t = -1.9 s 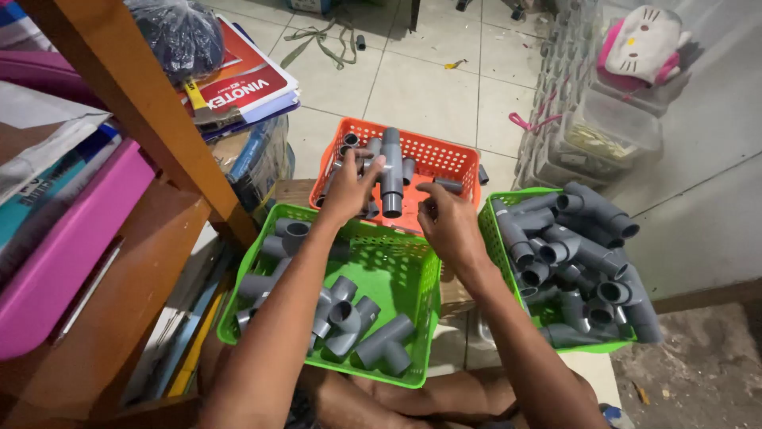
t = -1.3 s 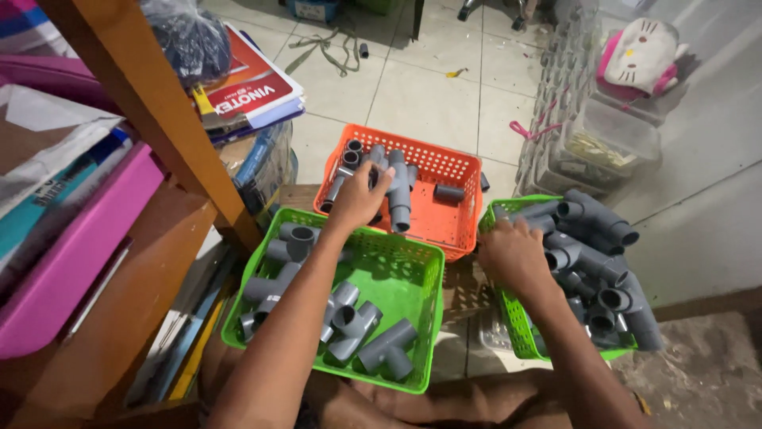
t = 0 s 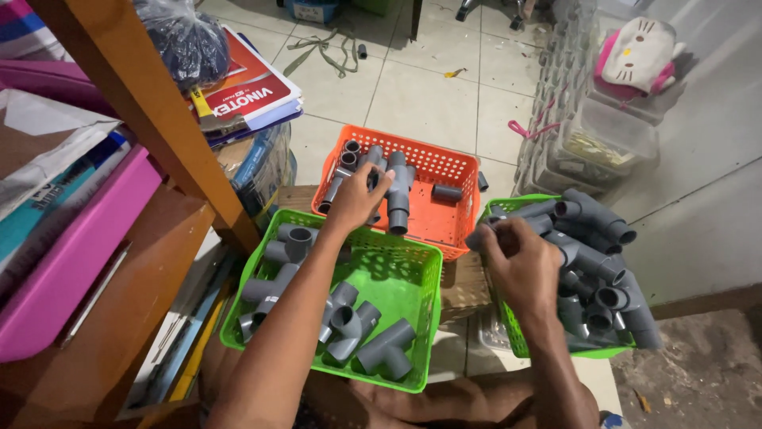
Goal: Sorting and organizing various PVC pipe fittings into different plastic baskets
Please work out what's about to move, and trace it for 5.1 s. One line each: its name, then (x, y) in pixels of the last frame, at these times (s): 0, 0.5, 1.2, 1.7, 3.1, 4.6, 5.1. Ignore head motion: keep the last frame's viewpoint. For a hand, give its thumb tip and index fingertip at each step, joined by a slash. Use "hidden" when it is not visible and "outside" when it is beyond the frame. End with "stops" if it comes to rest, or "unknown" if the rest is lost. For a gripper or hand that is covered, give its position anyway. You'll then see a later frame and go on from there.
gray PVC tee fitting: (398, 185) (398, 180) (383, 166) (378, 194) (368, 286) stops
gray PVC tee fitting: (594, 216) (594, 216) (594, 216) (594, 216) (594, 216) (408, 196) (407, 194)
short gray PVC pipe: (398, 222) (404, 214) (418, 202) hidden (437, 220) stops
short gray PVC pipe: (479, 238) (423, 204) hidden hidden (421, 199) stops
short gray PVC pipe: (621, 234) (621, 234) (621, 234) (621, 234) (621, 234) (436, 214) (437, 216)
short gray PVC pipe: (566, 209) (566, 209) (566, 209) (566, 209) (566, 209) (389, 216) (391, 221)
left hand: (395, 176)/(384, 179) (391, 175)/(383, 176) (373, 155)/(363, 159) (367, 164)/(381, 179) (392, 181)/(384, 185) (373, 163)/(380, 179) (364, 154)/(366, 162)
right hand: (482, 231)/(491, 228) (398, 219)/(419, 194) (414, 212)/(432, 196) (399, 217)/(405, 189) (490, 250)/(491, 223) (417, 218)/(424, 186) (427, 217)/(435, 191)

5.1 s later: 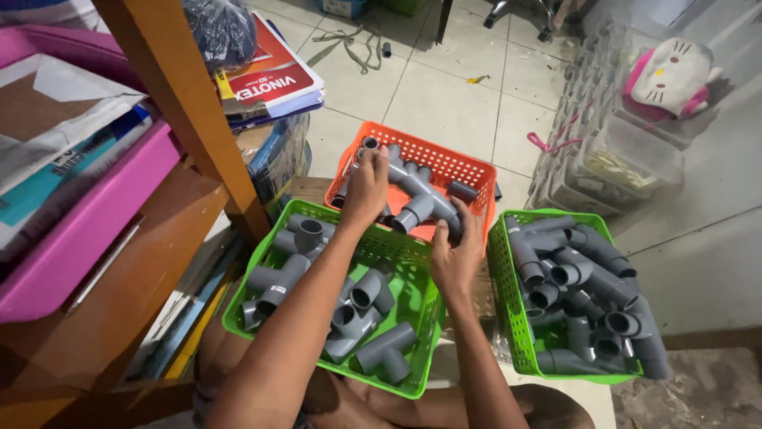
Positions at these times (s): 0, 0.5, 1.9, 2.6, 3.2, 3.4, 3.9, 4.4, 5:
gray PVC tee fitting: (424, 197) (445, 183) (433, 230) (421, 294) stops
gray PVC tee fitting: (599, 248) (599, 248) (599, 248) (599, 248) (599, 248) (607, 247) (612, 249) (627, 235) (513, 191)
short gray PVC pipe: (452, 222) (460, 217) hidden (461, 235) stops
short gray PVC pipe: (405, 222) (410, 197) (399, 197) (413, 217) stops
left hand: (383, 152)/(385, 160) (424, 194)/(411, 196) (403, 162)/(411, 179) (413, 180)/(401, 190) (408, 181)/(394, 193) (408, 180)/(394, 194) (408, 180)/(393, 194) (407, 181)/(396, 193) (420, 186)/(412, 183)
right hand: (441, 222)/(453, 196) (454, 218)/(479, 195) (466, 230)/(455, 219) (488, 231)/(481, 234) (620, 261)/(627, 263) (609, 264)/(621, 264) (629, 261)/(630, 273) (652, 265)/(655, 263) (530, 226)/(543, 207)

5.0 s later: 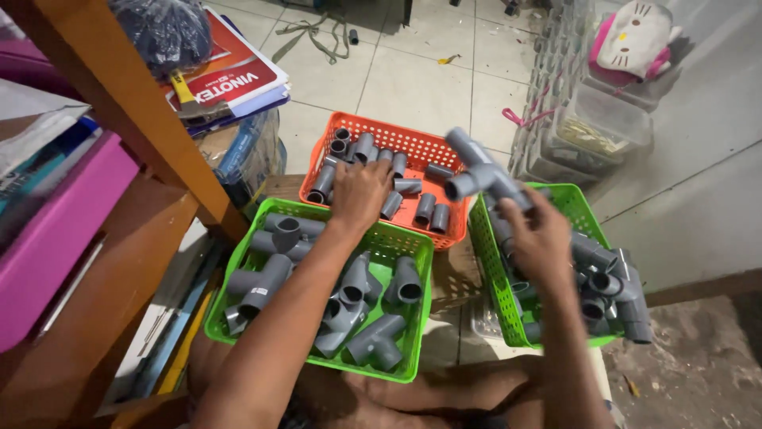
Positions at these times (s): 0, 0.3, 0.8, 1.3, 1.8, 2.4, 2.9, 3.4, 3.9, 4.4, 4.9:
gray PVC tee fitting: (481, 170) (417, 158) (401, 160) (402, 175) (416, 174) (435, 195) (379, 247) (370, 246) stops
gray PVC tee fitting: (626, 290) (626, 290) (626, 290) (626, 290) (626, 290) (626, 290) (626, 290) (626, 290) (621, 279) (652, 275) (496, 188)
left hand: (395, 173)/(387, 172) (385, 169)/(386, 147) (391, 167)/(377, 155) (394, 167)/(381, 160) (384, 158)/(381, 153) (374, 147)/(377, 153) (379, 160)/(375, 165) (380, 166)/(378, 167) (379, 167)/(377, 170) (380, 166)/(376, 172) (378, 156)/(374, 175)
right hand: (505, 203)/(516, 183) (429, 186)/(441, 175) (430, 182)/(441, 170) (410, 187)/(429, 167) (438, 191)/(456, 179) (465, 199)/(452, 191) (393, 238)/(388, 218) (640, 283)/(665, 257) (612, 304)/(635, 270) (650, 303)/(679, 278) (500, 216)/(513, 185)

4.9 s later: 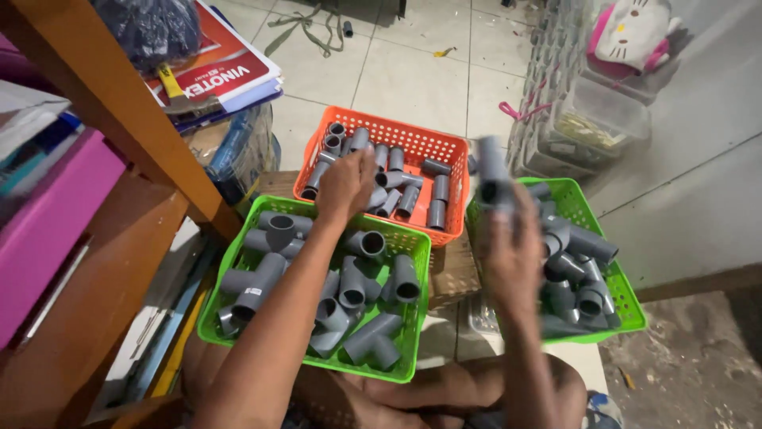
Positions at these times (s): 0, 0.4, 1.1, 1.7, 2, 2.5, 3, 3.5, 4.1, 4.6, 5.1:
gray PVC tee fitting: (494, 185) (396, 163) (391, 163) (406, 165) (421, 165) (402, 183) (416, 206) (423, 255) (376, 293) stops
left hand: (373, 152)/(370, 171) (365, 143)/(369, 175) (384, 158)/(374, 165) (384, 158)/(383, 171) (379, 156)/(379, 173) (376, 153)/(376, 165) (365, 146)/(371, 160) (376, 165)/(371, 169) stops
right hand: (498, 213)/(512, 181) (398, 189)/(418, 154) (400, 190)/(428, 164) (408, 188)/(427, 165) (426, 186)/(445, 163) (432, 182)/(426, 170) (452, 190)/(446, 180) (439, 240)/(454, 225) (546, 271)/(557, 256) (539, 264)/(544, 232) (536, 248)/(547, 236)

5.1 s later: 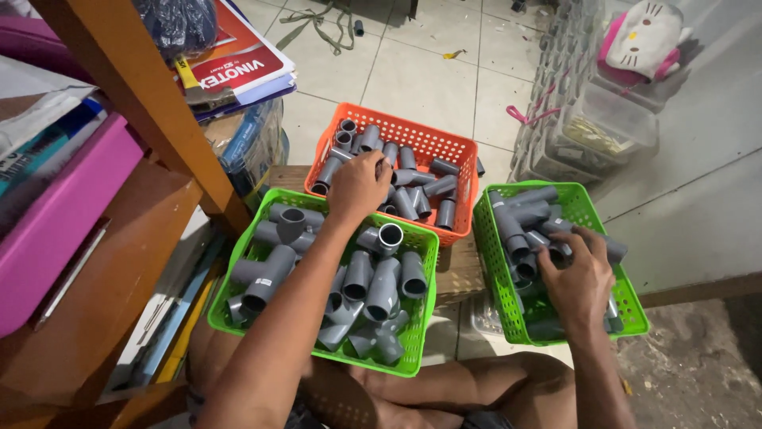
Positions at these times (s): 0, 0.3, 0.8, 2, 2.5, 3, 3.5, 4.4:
gray PVC tee fitting: (575, 237) (571, 237) (596, 245) (404, 149) (398, 144) (411, 155) (408, 179) (408, 219)
short gray PVC pipe: hidden hidden (561, 243) (420, 176) (441, 176) hidden hidden hidden
left hand: (387, 166)/(382, 168) (388, 162)/(379, 174) (387, 162)/(378, 175) (398, 155)/(384, 154) (384, 146)/(378, 151) (389, 148)/(389, 162) (383, 138)/(391, 147) (370, 143)/(381, 160)
right hand: (542, 250)/(553, 238) (577, 257)/(580, 240) (612, 279)/(619, 263) (412, 186)/(429, 161) (431, 187)/(449, 165) (402, 180)/(418, 162) (436, 182)/(430, 167) (437, 209)/(418, 200)

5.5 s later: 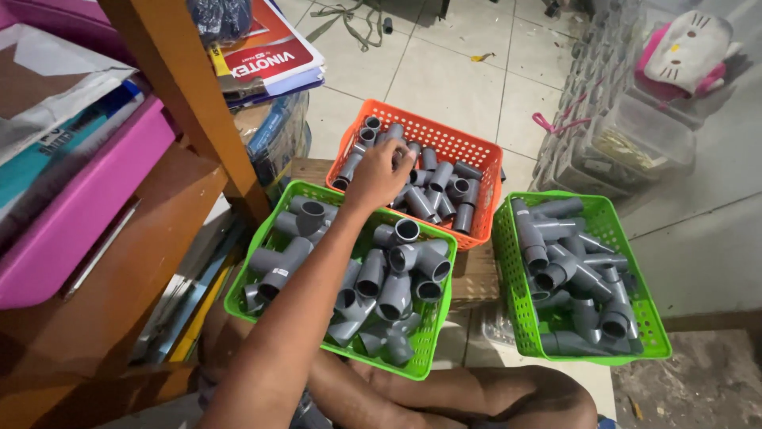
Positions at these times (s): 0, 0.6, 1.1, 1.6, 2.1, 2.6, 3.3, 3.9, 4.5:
gray PVC tee fitting: (530, 231) (530, 231) (530, 231) (530, 231) (528, 227) (548, 217) (424, 164) (408, 165) (428, 200)
left hand: (414, 158)/(407, 155) (414, 156)/(406, 155) (409, 157)/(402, 155) (410, 157)/(403, 156) (409, 157)/(401, 158) (409, 154)/(400, 161) (403, 140)/(393, 131) (387, 133)/(378, 137) (394, 140)/(405, 141)

